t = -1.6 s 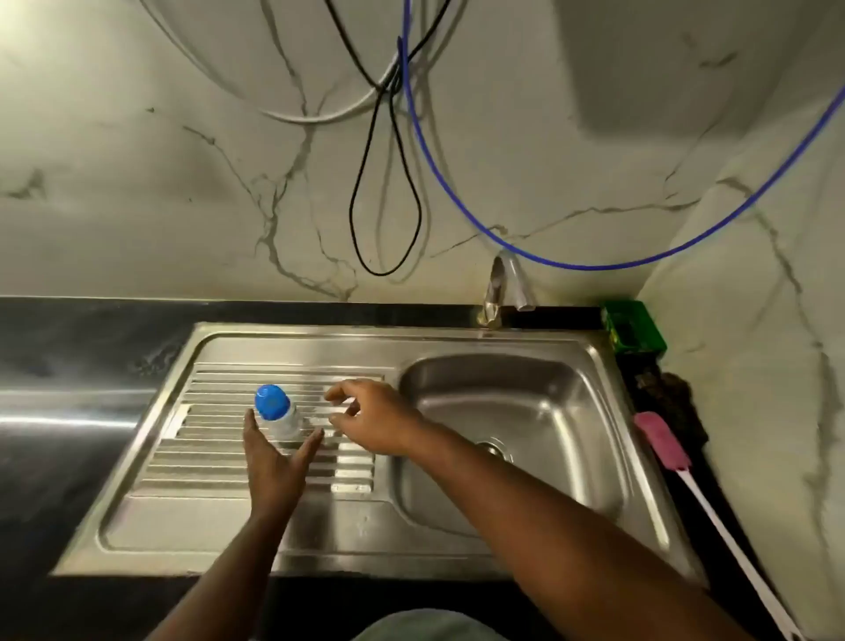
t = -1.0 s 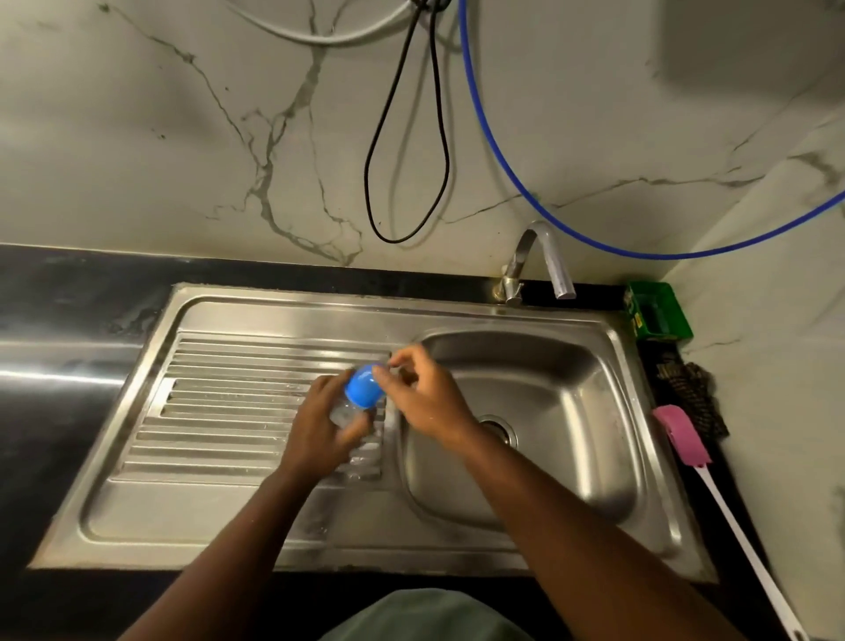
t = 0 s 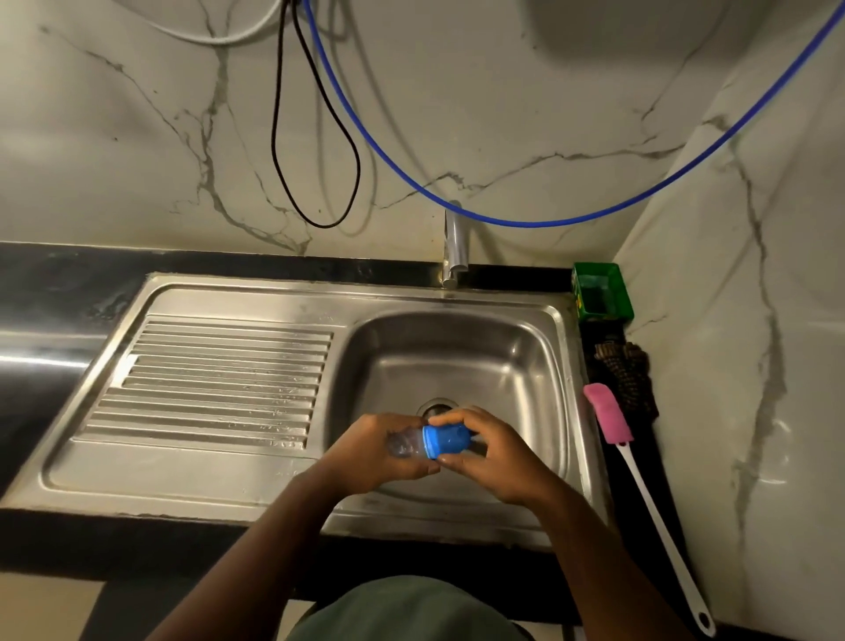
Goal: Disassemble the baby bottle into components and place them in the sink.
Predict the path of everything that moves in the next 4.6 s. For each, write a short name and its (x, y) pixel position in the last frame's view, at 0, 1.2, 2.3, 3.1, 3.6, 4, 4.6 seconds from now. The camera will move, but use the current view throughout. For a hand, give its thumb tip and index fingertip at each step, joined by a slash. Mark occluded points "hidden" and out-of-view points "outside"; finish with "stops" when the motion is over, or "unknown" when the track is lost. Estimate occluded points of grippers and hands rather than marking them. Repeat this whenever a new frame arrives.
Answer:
clear baby bottle body: (404, 443) (409, 430) (400, 432) (391, 426) (393, 428) (394, 423) hidden
blue dome bottle cap: (452, 439) (489, 472) (500, 492) stops
blue screw ring: (430, 441) (425, 425) (424, 435) (415, 424) (414, 416) (420, 403) (431, 416)
clear bottle nipple: hidden (439, 426) hidden (433, 423) (432, 420) (435, 406) (445, 420)
left hand: (438, 467)/(437, 437) (430, 444)/(421, 414) (425, 457)/(421, 432) (411, 440)/(409, 435) (412, 453)/(413, 421) (406, 453)/(409, 412) (383, 446)/(383, 427)
right hand: (440, 457)/(437, 423) (487, 466)/(496, 448) (411, 411)/(430, 432) (423, 395)/(418, 406) (406, 423)/(416, 411) (410, 418)/(417, 393) (415, 425)/(428, 407)

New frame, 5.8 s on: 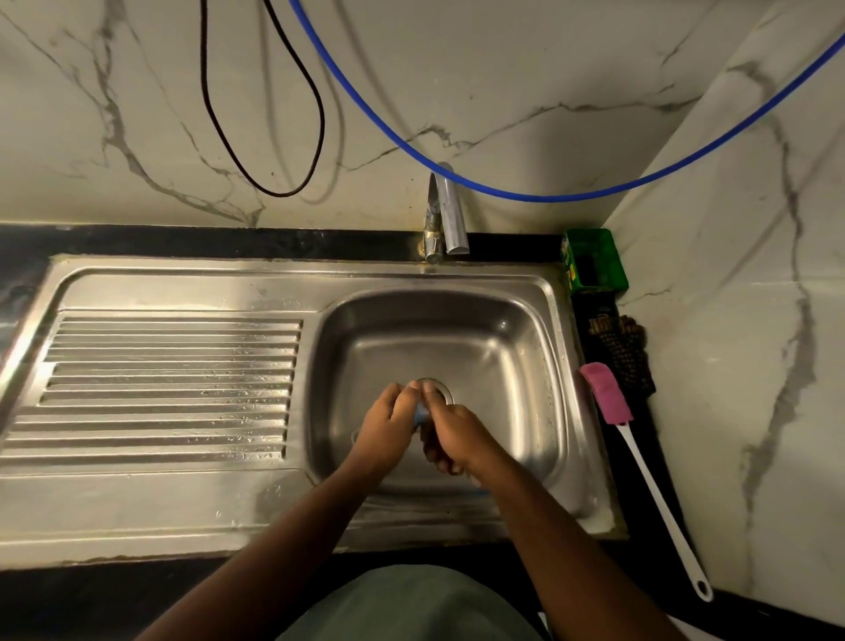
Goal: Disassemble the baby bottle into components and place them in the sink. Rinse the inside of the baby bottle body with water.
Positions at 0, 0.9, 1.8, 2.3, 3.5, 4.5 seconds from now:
blue screw ring: (421, 414) (403, 427) (411, 429) (404, 461) (409, 466) (409, 466)
clear bottle nipple: hidden (427, 425) hidden hidden (443, 460) (443, 460)
left hand: (413, 385)/(422, 404) (409, 401)/(407, 409) (401, 417)/(410, 423) (371, 450)/(371, 428) (442, 251)/(434, 255) (427, 245)/(435, 252)
right hand: (428, 381)/(422, 432) (427, 428)/(443, 438) (404, 440)/(398, 405) (410, 466)/(405, 452) (430, 314)/(446, 286) (428, 317)/(445, 294)

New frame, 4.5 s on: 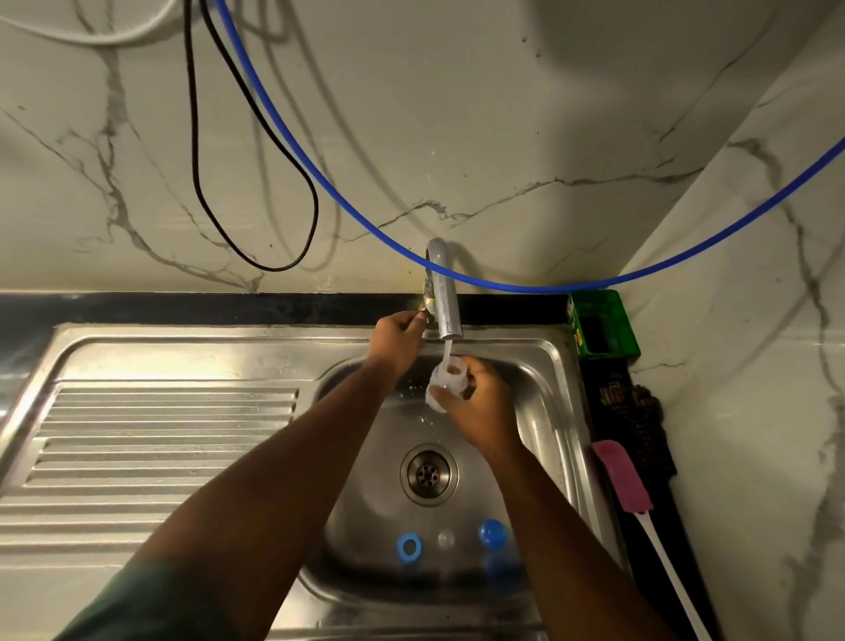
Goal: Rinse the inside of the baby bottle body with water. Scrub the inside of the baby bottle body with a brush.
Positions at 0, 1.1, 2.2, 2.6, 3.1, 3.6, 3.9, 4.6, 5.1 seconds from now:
clear baby bottle body: (448, 385) (445, 390) (453, 404) (439, 417) (463, 471) (412, 462) (394, 461) (389, 447) (383, 446)
pink sponge brush with white handle: (659, 545) (659, 545) hidden hidden (672, 576) (493, 514) (519, 527) (482, 478) (499, 479)
left hand: (425, 316)/(433, 321) (424, 327)/(424, 311) (439, 349)/(431, 318) (455, 420)/(436, 392) (471, 458)/(461, 461) (404, 442)/(410, 445) (390, 441)/(398, 431) (396, 445)/(386, 425) (386, 434)/(384, 430)
right hand: (426, 393)/(443, 366) (428, 391)/(450, 367) (449, 390)/(432, 406) (461, 403)/(434, 426) (602, 478)/(609, 451) (461, 513)/(468, 465) (441, 497)/(431, 468) (427, 471)/(434, 449) (432, 472)/(439, 456)

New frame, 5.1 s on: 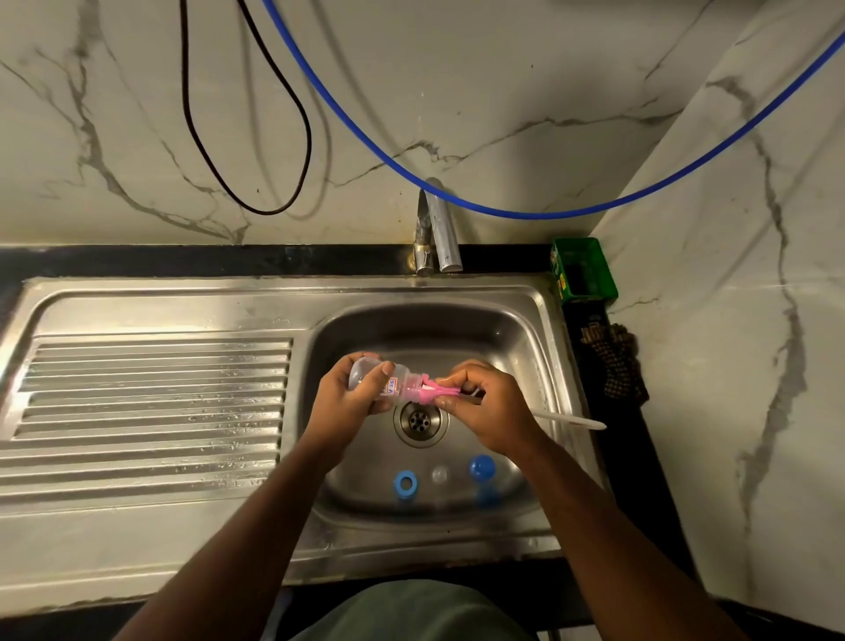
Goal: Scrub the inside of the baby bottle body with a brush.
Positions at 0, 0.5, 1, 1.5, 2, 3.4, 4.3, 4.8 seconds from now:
pink sponge brush with white handle: (495, 403) (490, 413) (479, 404) (455, 384) (456, 388) (464, 402) (466, 402) (471, 391)
left hand: (388, 368)/(384, 366) (386, 368)/(380, 355) (382, 353)/(381, 348) (372, 347)/(375, 347) (369, 352)/(372, 357) (384, 350)/(389, 359) (382, 352)/(386, 363) (385, 351)/(390, 368)
right hand: (433, 401)/(438, 386) (428, 405)/(432, 393) (429, 382)/(431, 365) (457, 388)/(455, 376) (456, 386)/(453, 377) (451, 391)/(453, 397) (450, 394)/(459, 401) (453, 386)/(457, 386)

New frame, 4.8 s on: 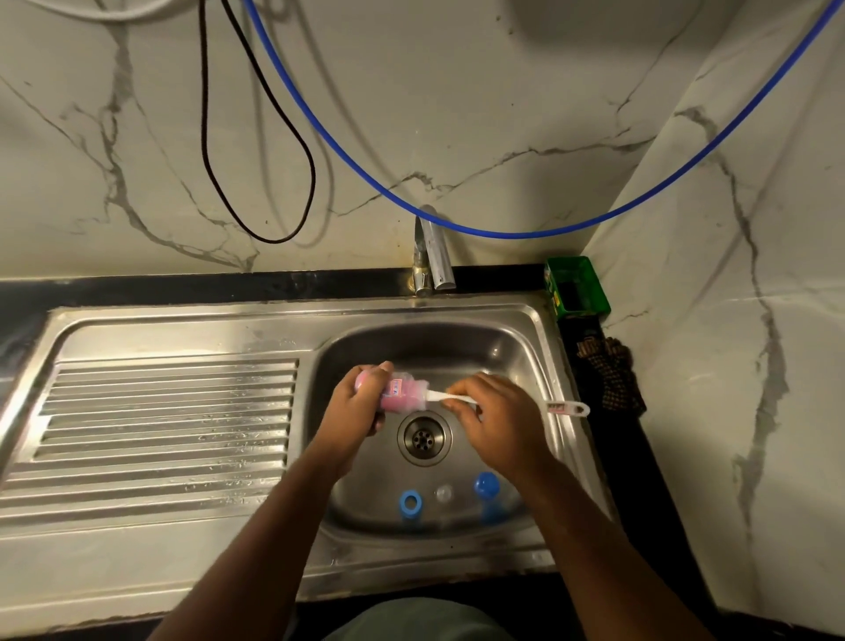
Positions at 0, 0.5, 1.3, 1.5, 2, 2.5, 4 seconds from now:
clear baby bottle body: (393, 391) (398, 383) (401, 396) (395, 387) (394, 386) (409, 405) (405, 399)
pink sponge brush with white handle: (467, 400) (478, 403) (470, 417) (481, 406) (486, 403) (484, 406) (481, 417)

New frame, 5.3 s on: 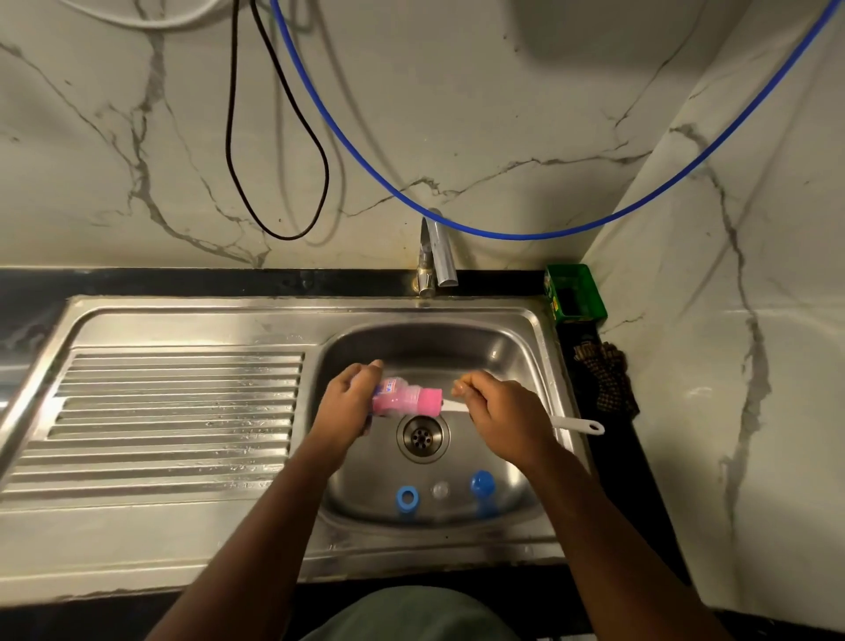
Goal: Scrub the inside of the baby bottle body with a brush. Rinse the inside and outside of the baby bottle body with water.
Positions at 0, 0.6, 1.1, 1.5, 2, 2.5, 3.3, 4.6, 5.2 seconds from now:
clear baby bottle body: (392, 398) (381, 396) (378, 399) (377, 409) (379, 410) (381, 399) (401, 425) (458, 436) (430, 412)
pink sponge brush with white handle: (483, 411) (487, 413) (453, 414) (450, 407) (448, 421) (459, 392) (487, 425) (652, 507) (651, 516)
left hand: (375, 363)/(378, 388) (367, 363)/(372, 385) (368, 368)/(377, 389) (375, 373)/(378, 402) (371, 373)/(373, 402) (365, 368)/(377, 390) (414, 462)/(420, 416) (479, 463)/(465, 426) (447, 431)/(431, 401)
right hand: (462, 385)/(462, 389) (424, 413)/(423, 387) (438, 413)/(441, 412) (432, 415)/(434, 411) (423, 418)/(431, 421) (437, 396)/(440, 396) (417, 444)/(416, 406) (612, 462)/(630, 453) (454, 433)/(464, 391)

